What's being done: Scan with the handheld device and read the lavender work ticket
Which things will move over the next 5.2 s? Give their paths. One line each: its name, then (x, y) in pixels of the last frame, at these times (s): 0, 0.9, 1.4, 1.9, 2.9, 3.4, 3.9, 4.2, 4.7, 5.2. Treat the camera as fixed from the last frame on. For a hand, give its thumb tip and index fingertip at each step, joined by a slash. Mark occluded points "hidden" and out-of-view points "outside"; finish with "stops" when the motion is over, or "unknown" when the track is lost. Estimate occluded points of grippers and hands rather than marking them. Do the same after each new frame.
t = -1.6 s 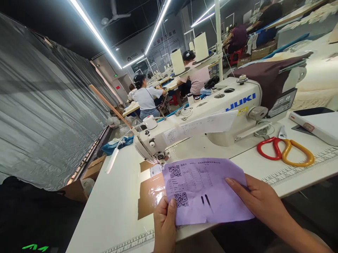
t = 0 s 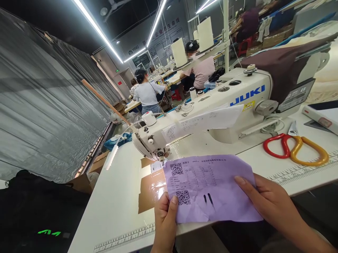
left hand: (177, 194)/(180, 190) (177, 196)/(180, 192) (177, 195)/(180, 192) (176, 195)/(179, 192) (174, 195)/(178, 193) (174, 194)/(179, 200) (173, 195)/(178, 202) (173, 195)/(177, 193) (174, 196)/(180, 202) (173, 196)/(177, 193)

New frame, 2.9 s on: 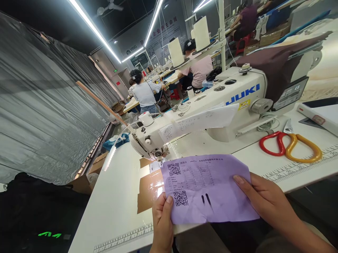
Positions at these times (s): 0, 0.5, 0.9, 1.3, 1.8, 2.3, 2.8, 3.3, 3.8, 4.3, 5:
left hand: (172, 194)/(176, 192) (172, 193)/(177, 199) (171, 194)/(176, 201) (171, 195)/(175, 192) (172, 195)/(178, 201) (171, 195)/(175, 193) (172, 195)/(177, 196) stops
right hand: (234, 177)/(235, 189) (235, 177)/(237, 190) (235, 178)/(238, 191) (236, 178)/(240, 191) (236, 179)/(241, 191) (237, 178)/(237, 189) (237, 179)/(239, 191) (238, 179)/(235, 188) (238, 176)/(240, 189) (236, 175)/(236, 186) (237, 175)/(243, 188)

